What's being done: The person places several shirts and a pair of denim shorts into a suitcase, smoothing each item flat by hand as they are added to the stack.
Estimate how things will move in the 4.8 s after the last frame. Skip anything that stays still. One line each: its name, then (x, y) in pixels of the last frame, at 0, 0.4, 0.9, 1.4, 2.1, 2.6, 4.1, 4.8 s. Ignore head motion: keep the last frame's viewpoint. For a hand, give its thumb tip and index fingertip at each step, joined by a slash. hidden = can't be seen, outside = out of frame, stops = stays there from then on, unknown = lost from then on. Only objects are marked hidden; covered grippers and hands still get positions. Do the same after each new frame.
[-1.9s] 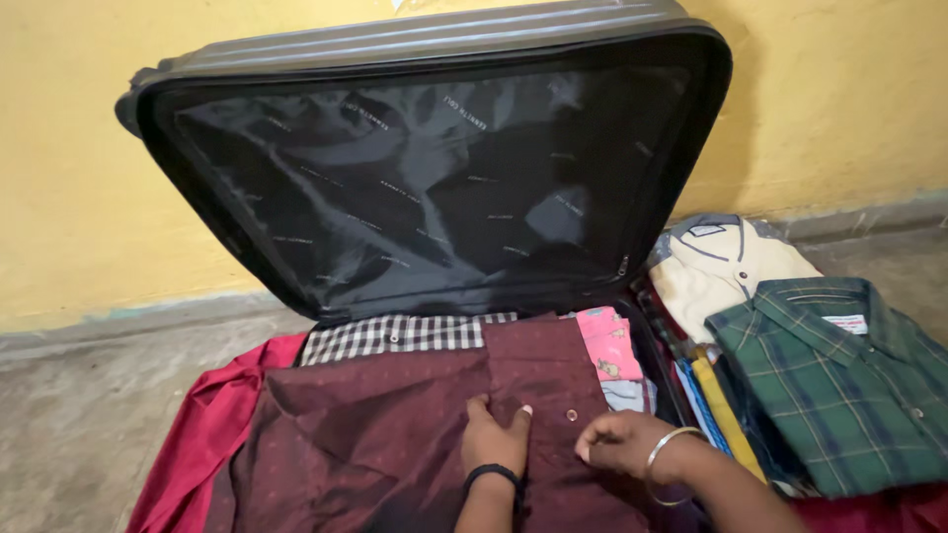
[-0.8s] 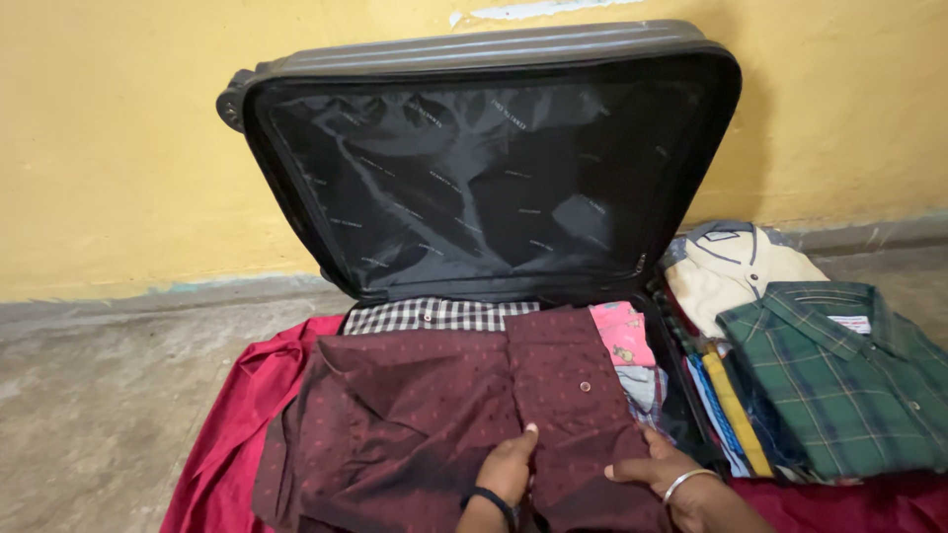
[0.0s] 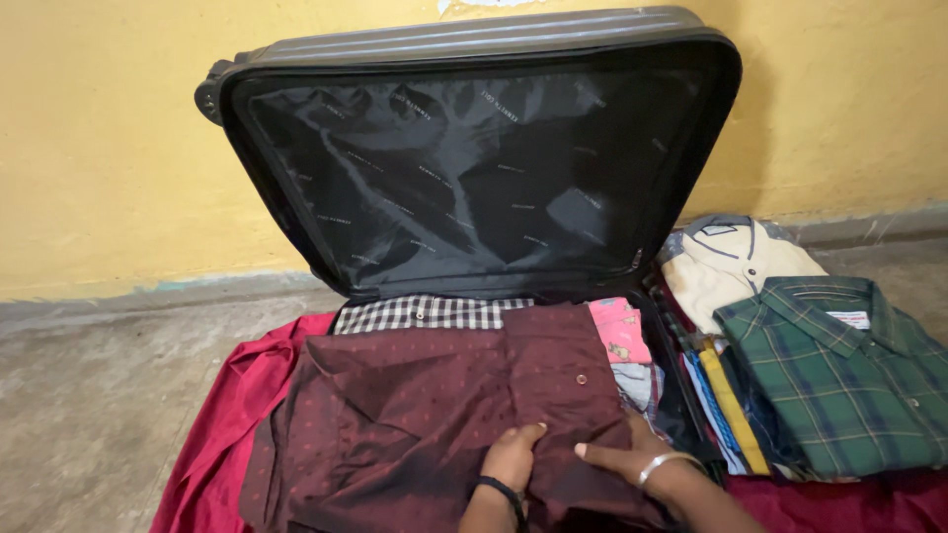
maroon dotted shirt: (452, 429) (453, 431) (456, 431) (457, 428) (457, 428) (462, 428) (445, 428) (414, 431)
left hand: (539, 421)/(548, 424) (536, 424)/(540, 424) (544, 431)/(544, 435) (540, 425)/(546, 428) (538, 434)/(540, 437) (537, 399)/(518, 379) (516, 354)/(523, 355) (453, 375)/(435, 343)
right hand: (582, 453)/(618, 409) (566, 522)/(553, 469) (571, 528)/(571, 517) (566, 517)/(552, 499) (579, 525)/(574, 524) (622, 394)/(636, 379) (532, 412)/(554, 367) (538, 386)/(541, 397)

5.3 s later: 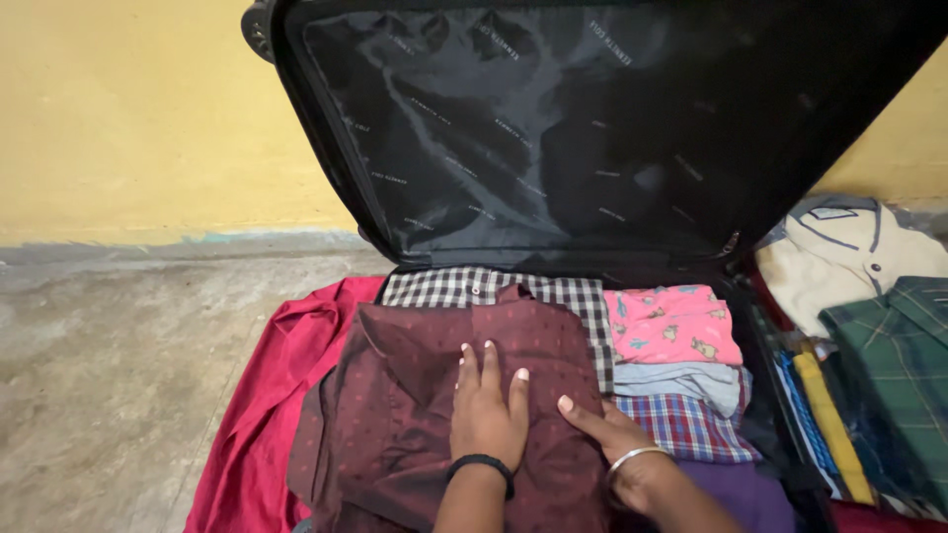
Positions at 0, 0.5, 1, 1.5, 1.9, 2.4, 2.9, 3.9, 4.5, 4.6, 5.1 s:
maroon dotted shirt: (462, 417) (586, 439) (608, 432) (593, 425) (594, 426) (599, 427) (632, 407) (598, 423) (588, 414) (594, 400) (607, 397)
left hand: (523, 375)/(487, 343) (578, 380)/(544, 355) (608, 361)/(575, 316) (587, 317)/(574, 317) (587, 313)/(573, 313) (594, 310)/(581, 308) (596, 315)/(592, 322) (546, 376)/(530, 305) (552, 360)/(521, 319) (544, 355)/(496, 318) (451, 324)/(516, 346)
right hand: (566, 406)/(554, 402) (659, 410)/(659, 373) (674, 426)/(667, 381) (642, 400)/(663, 367) (660, 438)/(670, 381) (666, 404)/(669, 387) (688, 371)/(703, 341) (621, 414)/(655, 392) (610, 434)/(610, 399) (613, 423)/(615, 369) (622, 464)/(597, 424)

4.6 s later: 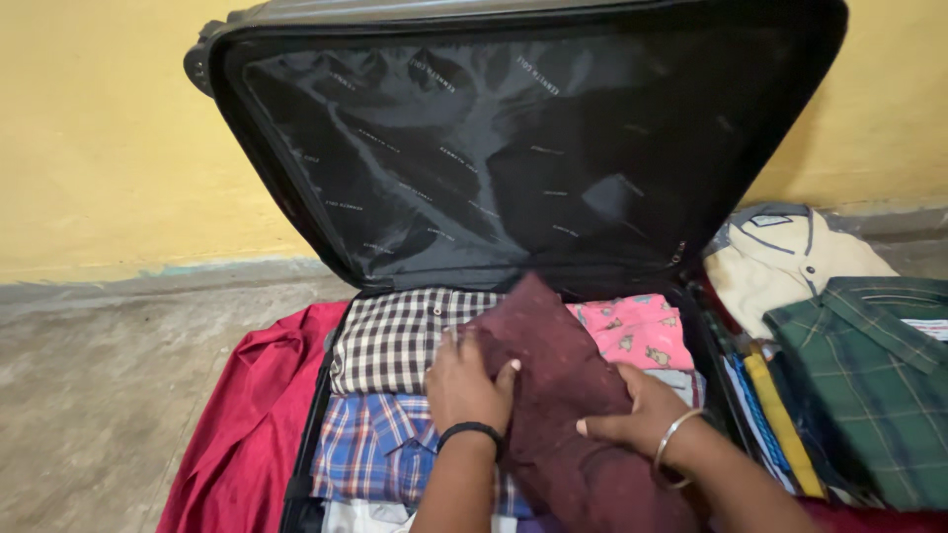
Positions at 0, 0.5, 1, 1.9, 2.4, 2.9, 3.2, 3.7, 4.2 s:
maroon dotted shirt: (563, 407) (576, 409) (565, 466) (568, 466) (501, 487) (457, 491) (452, 490) (445, 491) (432, 493)
left hand: (513, 365)/(466, 331) (420, 339)/(487, 357) (463, 398)/(442, 417) (457, 388)/(432, 403) (364, 418)/(366, 438) (323, 446)/(318, 459) (322, 436)/(321, 452) (305, 433)/(299, 448) (391, 434)/(356, 424)
right hand: (580, 428)/(583, 375) (592, 468)/(565, 431) (628, 424)/(642, 451) (663, 471)/(660, 463) (605, 482)/(602, 454) (564, 474)/(571, 440) (564, 475)/(566, 459) (555, 462)/(593, 424) outside/(483, 474)

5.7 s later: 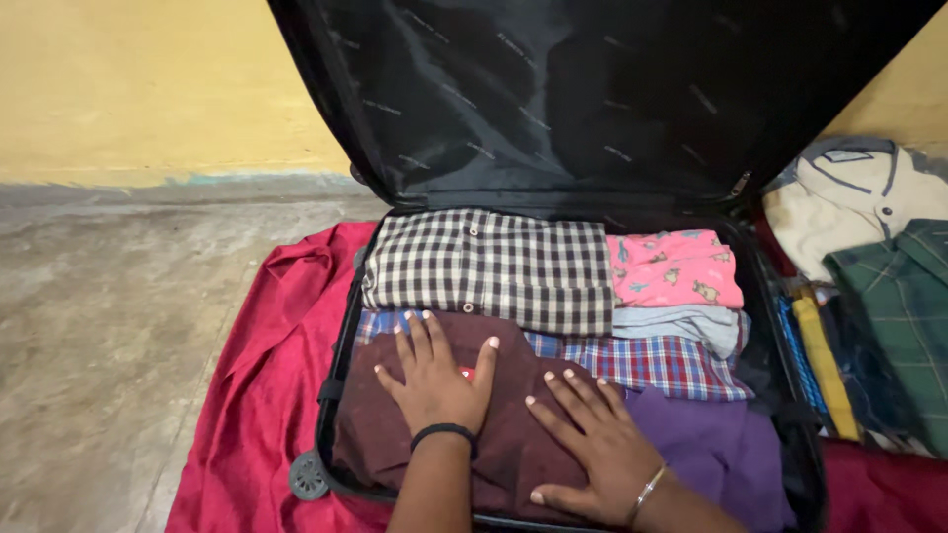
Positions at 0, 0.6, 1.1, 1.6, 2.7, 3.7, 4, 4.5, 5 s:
green plaid shirt: (901, 318) (901, 318) (901, 318) (901, 318) (901, 318) (829, 238) (696, 242) (585, 299) (628, 333)
left hand: (490, 346)/(423, 316) (490, 352)/(426, 320) (482, 351)/(427, 319) (533, 375)/(487, 321) (811, 417)/(794, 329) (938, 286)/(864, 286) (791, 208)/(837, 235) (557, 257)/(603, 241) (541, 278)/(623, 297)
right hand: (537, 494)/(533, 400) (537, 492)/(522, 398) (542, 486)/(551, 379) (554, 496)/(552, 390) (841, 385)/(907, 340) outside (900, 294)/(863, 244) (697, 330)/(652, 315) (677, 289)/(649, 297)

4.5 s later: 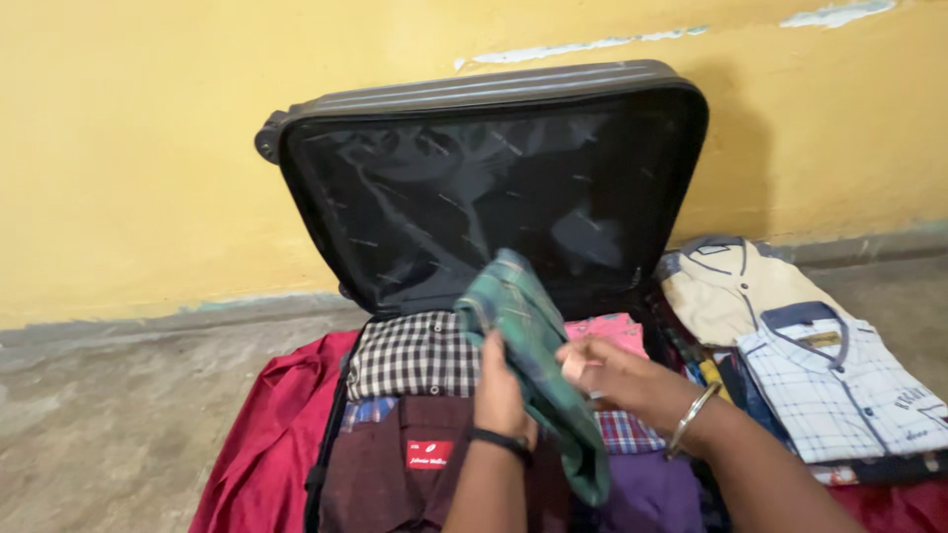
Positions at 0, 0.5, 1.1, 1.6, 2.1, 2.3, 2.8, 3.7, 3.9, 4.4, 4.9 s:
green plaid shirt: (536, 363) (573, 387) (569, 394) (581, 405) (575, 405) (580, 406) (592, 407) (553, 396) (559, 392) (570, 385) (585, 383)
left hand: (493, 327)/(526, 314) (476, 340)/(538, 351) (510, 357)/(517, 348) (441, 390)/(445, 385) (438, 402)/(418, 396) (452, 400)/(420, 389) (452, 396)/(426, 391) (338, 358)/(347, 374) (351, 352)/(352, 373) (377, 353)/(371, 360) (455, 363)/(404, 344)
right hand: (576, 364)/(560, 361) (566, 340)/(560, 350) (596, 332)/(593, 320) (720, 370)/(712, 355) (713, 355)/(736, 335) (586, 385)/(591, 379) (535, 391)/(564, 387) (462, 376)/(461, 379) (428, 377)/(427, 377) (410, 374)/(400, 372) (441, 336)/(441, 360)

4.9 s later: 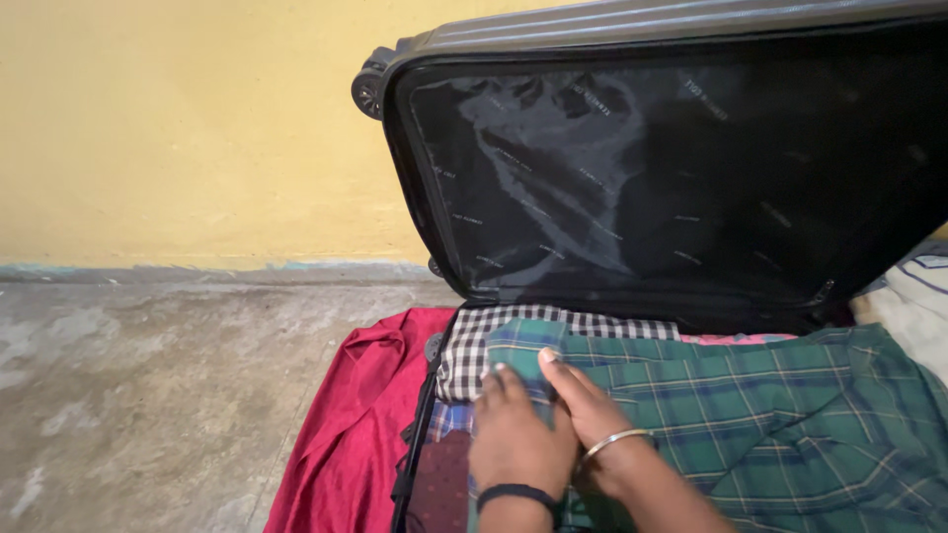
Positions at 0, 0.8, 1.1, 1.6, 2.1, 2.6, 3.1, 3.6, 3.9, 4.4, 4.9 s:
green plaid shirt: (711, 429) (713, 431) (719, 431) (718, 435) (710, 440) (768, 456) (768, 455) (766, 449) (766, 449) (768, 451) (803, 449)
left hand: (563, 399)/(497, 360) (520, 421)/(485, 415) (514, 387)/(491, 397) (501, 351)/(488, 366) (506, 389)/(500, 411) (598, 381)/(606, 391) (644, 435)/(617, 387) (679, 468)/(628, 398) (679, 457)/(631, 398) (625, 401)/(582, 385) (666, 374)/(671, 386)
right hand: (548, 361)/(543, 388) (578, 377)/(585, 357) (580, 399)/(616, 370) (572, 431)/(597, 381) (570, 426)/(574, 406) (631, 420)/(633, 408) (685, 426)/(699, 411) (691, 410)/(708, 373) (692, 404)/(687, 362) (684, 413)/(694, 380) (714, 427)/(714, 395)

